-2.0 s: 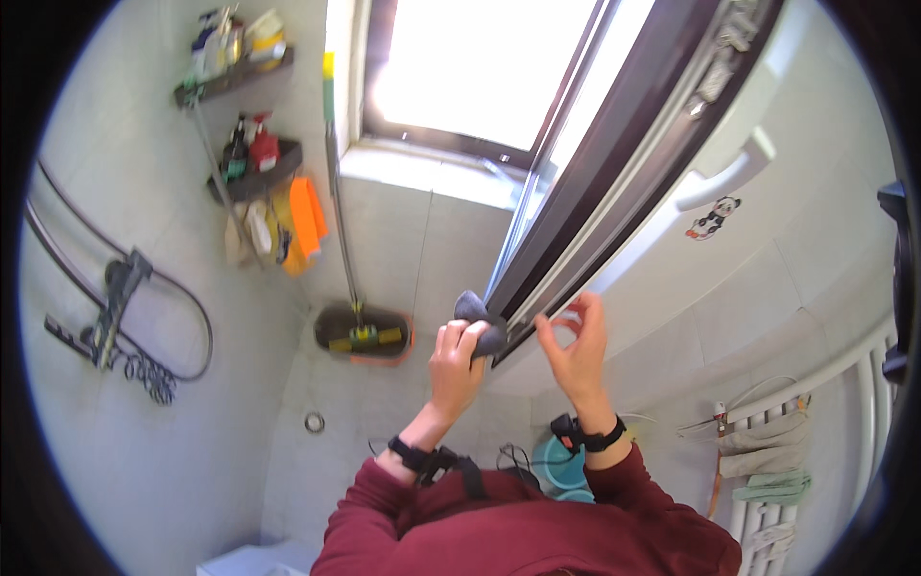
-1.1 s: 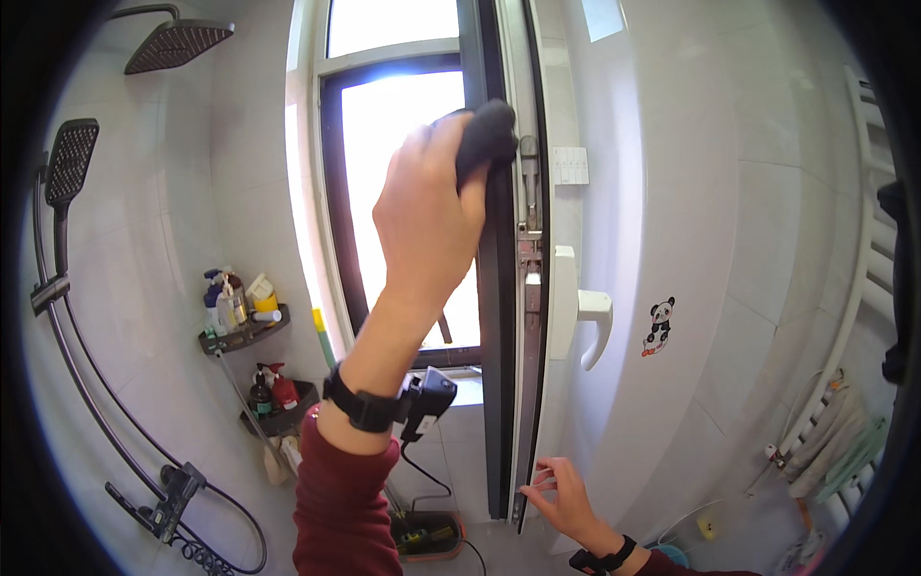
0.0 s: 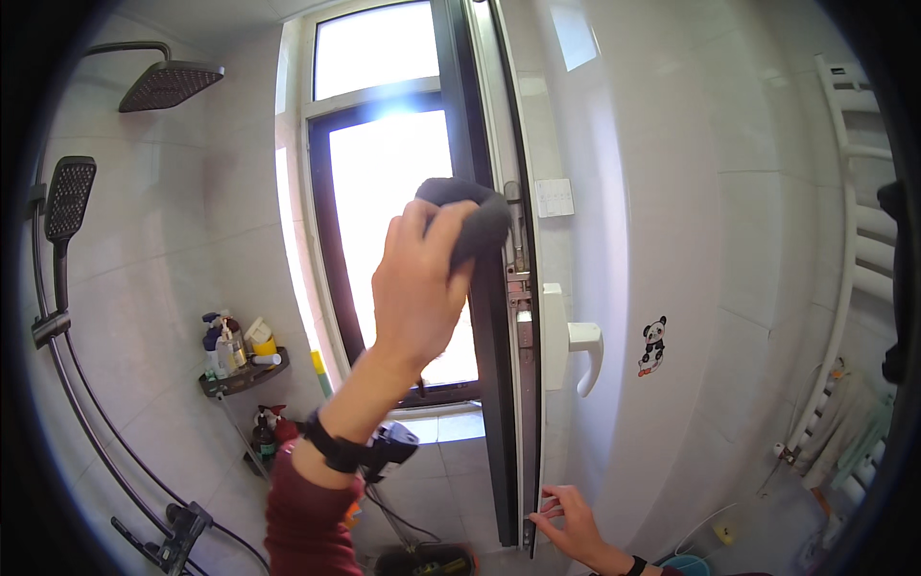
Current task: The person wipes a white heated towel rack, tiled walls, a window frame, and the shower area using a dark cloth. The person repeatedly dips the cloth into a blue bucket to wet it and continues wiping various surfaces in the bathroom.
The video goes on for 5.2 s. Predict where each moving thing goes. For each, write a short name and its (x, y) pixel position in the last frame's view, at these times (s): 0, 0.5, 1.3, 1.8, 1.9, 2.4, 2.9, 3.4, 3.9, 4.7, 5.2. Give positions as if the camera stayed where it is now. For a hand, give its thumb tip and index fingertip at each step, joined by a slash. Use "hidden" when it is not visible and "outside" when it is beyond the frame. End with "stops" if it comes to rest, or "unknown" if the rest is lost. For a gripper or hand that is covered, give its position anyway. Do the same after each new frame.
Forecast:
dark gray cloth with yellow lining: (466, 216) (464, 4) (476, 51) (488, 176) (482, 170) (482, 436) (501, 532) (472, 503) (518, 503) (529, 524) (532, 536)
left hand: (459, 247)/(471, 198) (441, 13)/outside (450, 89)/(477, 53) (469, 228)/(503, 180) (458, 227)/(487, 176) (480, 469)/(485, 430) (502, 552)/(500, 531) (478, 513)/(470, 496) (521, 520)/(524, 508) (541, 539)/(523, 522) (538, 540)/(541, 533)
right hand: (530, 520)/(543, 490) (527, 517)/(540, 485) (527, 518)/(540, 481) (532, 517)/(543, 481) (532, 517)/(543, 481) (534, 518)/(544, 483) (540, 514)/(549, 478) (544, 516)/(551, 484) (563, 512)/(568, 498) (601, 501)/(607, 501) (588, 500)/(592, 494)

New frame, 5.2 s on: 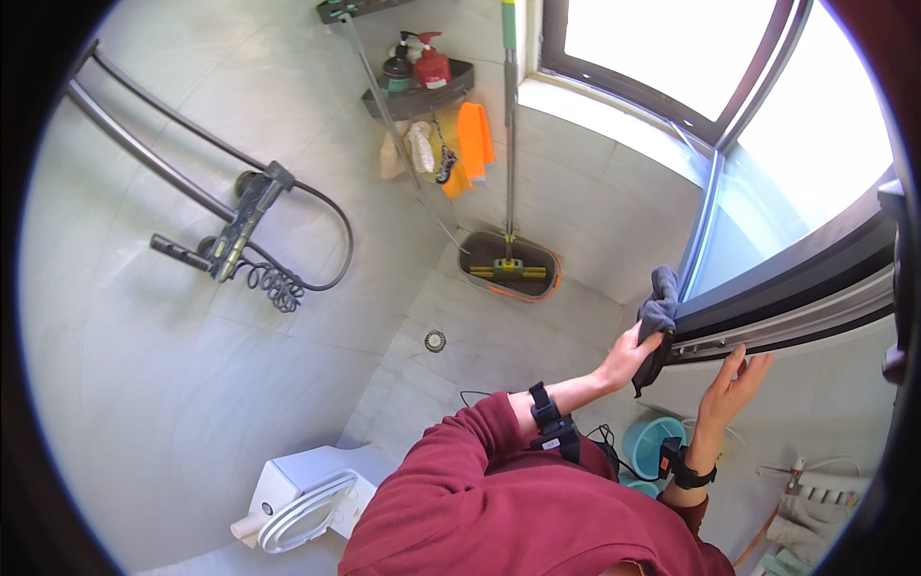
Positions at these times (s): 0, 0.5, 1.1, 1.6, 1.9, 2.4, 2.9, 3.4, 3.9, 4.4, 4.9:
dark gray cloth with yellow lining: (656, 324) (542, 370) hidden (35, 305) (159, 329) hidden hidden hidden (130, 199) (181, 341) hidden
left hand: (659, 335)/(664, 328) (515, 360)/(534, 351) unknown
right hand: (741, 349)/(744, 344) (729, 337)/(745, 322) (588, 379)/(595, 364) (416, 376)/(414, 361) (394, 353)/(387, 340) (410, 329)/(408, 317) (421, 344)/(416, 333) (414, 357)/(415, 344) (439, 364)/(441, 349) (434, 369)/(437, 358) (425, 358)/(426, 344)

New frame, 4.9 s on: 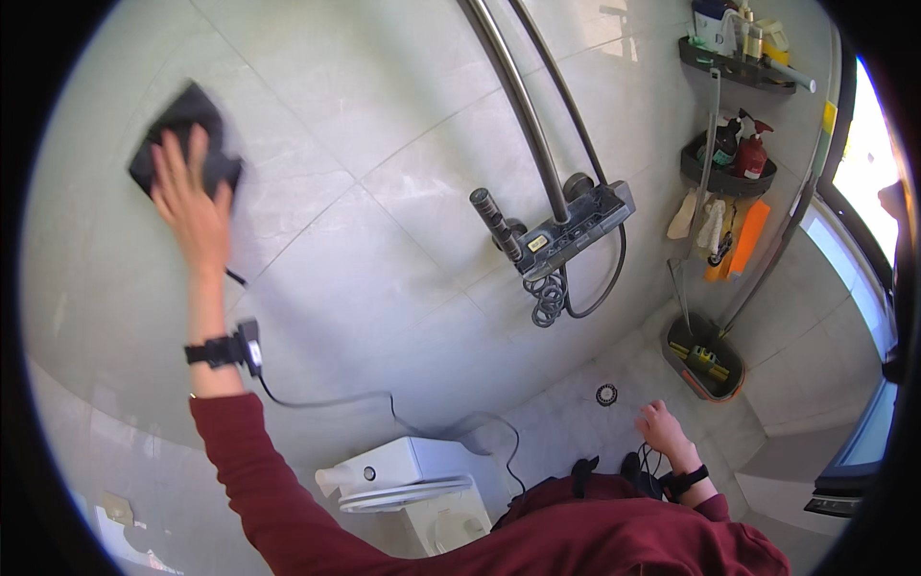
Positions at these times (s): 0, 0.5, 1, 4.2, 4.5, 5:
dark gray cloth with yellow lining: (187, 147) (207, 127) (428, 241) hidden (393, 249) (255, 190)
left hand: (224, 178)/(204, 131) (250, 111)/(220, 74) (447, 275)/(455, 232) unknown
right hand: (637, 423)/(642, 411) (621, 425)/(624, 415) (629, 434)/(632, 422) (668, 435)/(673, 425) (676, 431)/(681, 421) (663, 422)/(667, 411)

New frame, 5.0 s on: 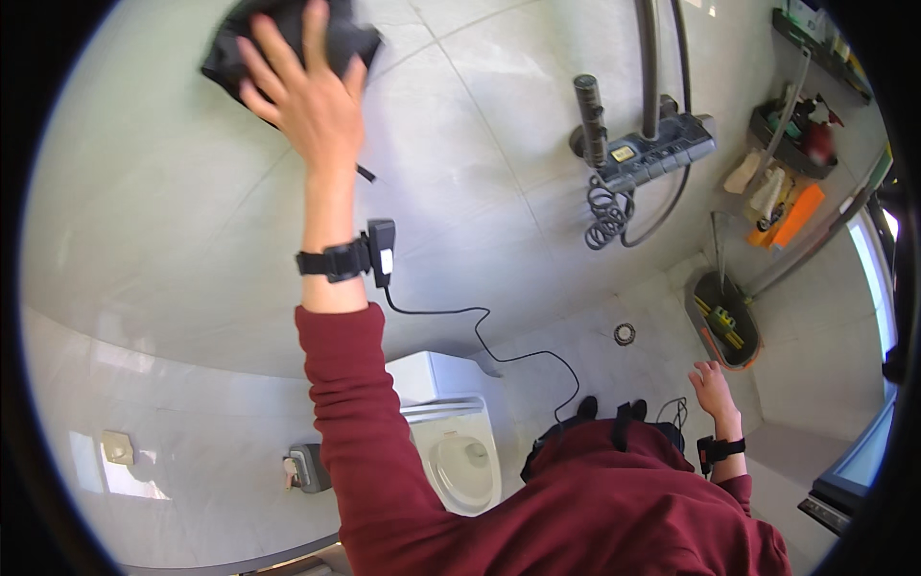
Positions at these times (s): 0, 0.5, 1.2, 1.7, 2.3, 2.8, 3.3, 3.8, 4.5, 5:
dark gray cloth with yellow lining: (291, 50) outside outside outside outside (291, 24) (438, 54) (439, 53) outside (390, 417)
left hand: (364, 60)/(329, 7) outside outside outside outside (372, 38)/outside (467, 110)/(490, 51) (462, 86)/(491, 51) outside outside
right hand: (691, 376)/(696, 365) (634, 366)/(638, 360) (625, 379)/(629, 370) (621, 384)/(627, 376) (627, 382)/(631, 373) (637, 382)/(640, 371) (634, 386)/(638, 374) (638, 376)/(640, 364) (602, 386)/(594, 371) (581, 393)/(572, 383)

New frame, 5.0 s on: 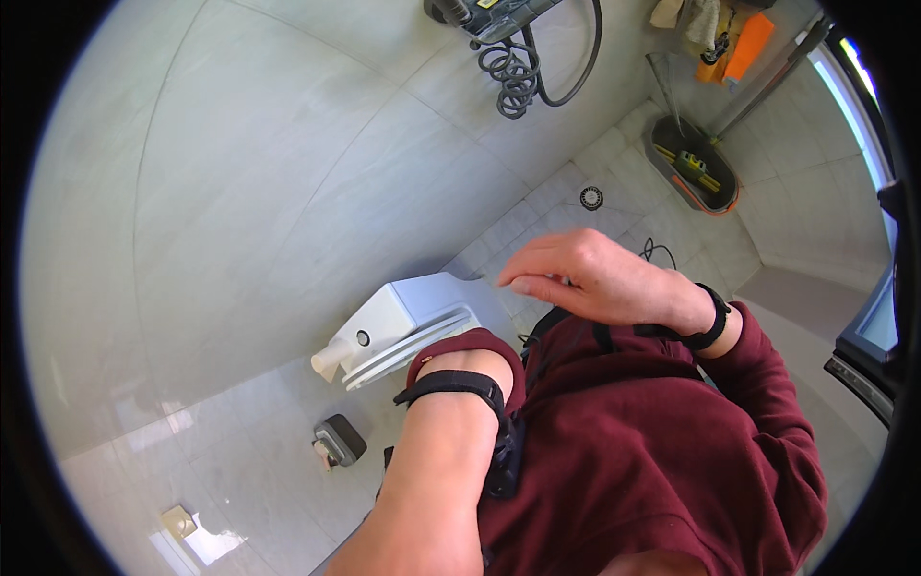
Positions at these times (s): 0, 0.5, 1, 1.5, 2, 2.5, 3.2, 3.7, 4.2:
dark gray cloth with yellow lining: (315, 381) (293, 248) hidden (120, 32) outside hidden hidden hidden hidden
left hand: outside (240, 277)/(245, 236) unknown
right hand: (525, 283)/(513, 274) (626, 230)/(621, 220) (616, 219)/(613, 210) (573, 207)/(574, 206) (623, 225)/(624, 222) (648, 202)/(645, 201) (657, 219)/(659, 208) (629, 220)/(631, 210) (624, 240)/(624, 226)

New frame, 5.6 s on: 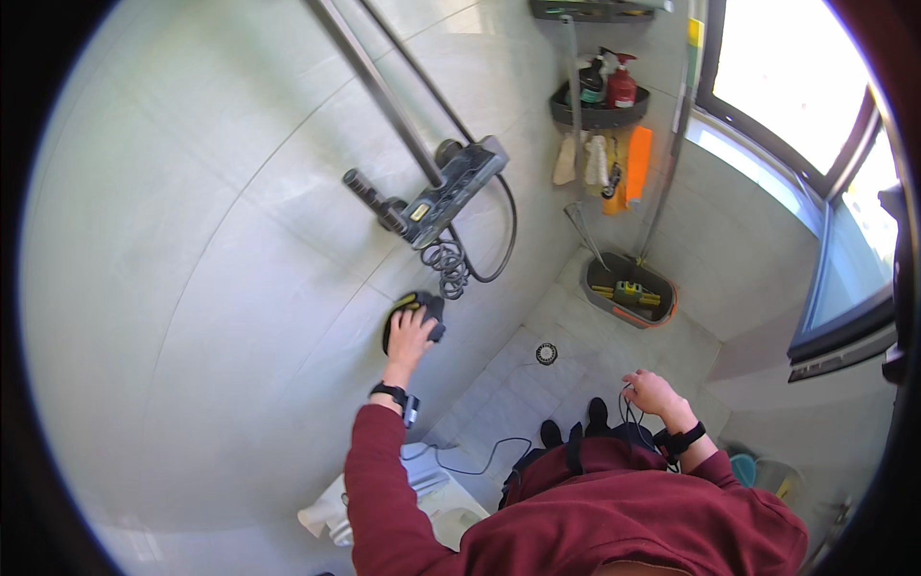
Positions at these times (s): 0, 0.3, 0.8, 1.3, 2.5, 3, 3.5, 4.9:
dark gray cloth with yellow lining: (414, 318) (532, 380) (571, 375) (530, 171) (542, 210) (643, 438) (667, 537) hidden
left hand: (430, 342)/(432, 321) (512, 371)/(524, 374) (579, 403)/(572, 357) (248, 272)/(218, 253) (251, 263)/(228, 246) (497, 289)/(504, 249) (625, 397)/(622, 383) unknown
right hand: (623, 394)/(624, 382) (628, 403)/(629, 391) (584, 364)/(577, 350) (477, 172)/(469, 162) (498, 203)/(494, 194) (675, 461)/(678, 460) (672, 529)/(668, 534) (707, 537)/(695, 545)

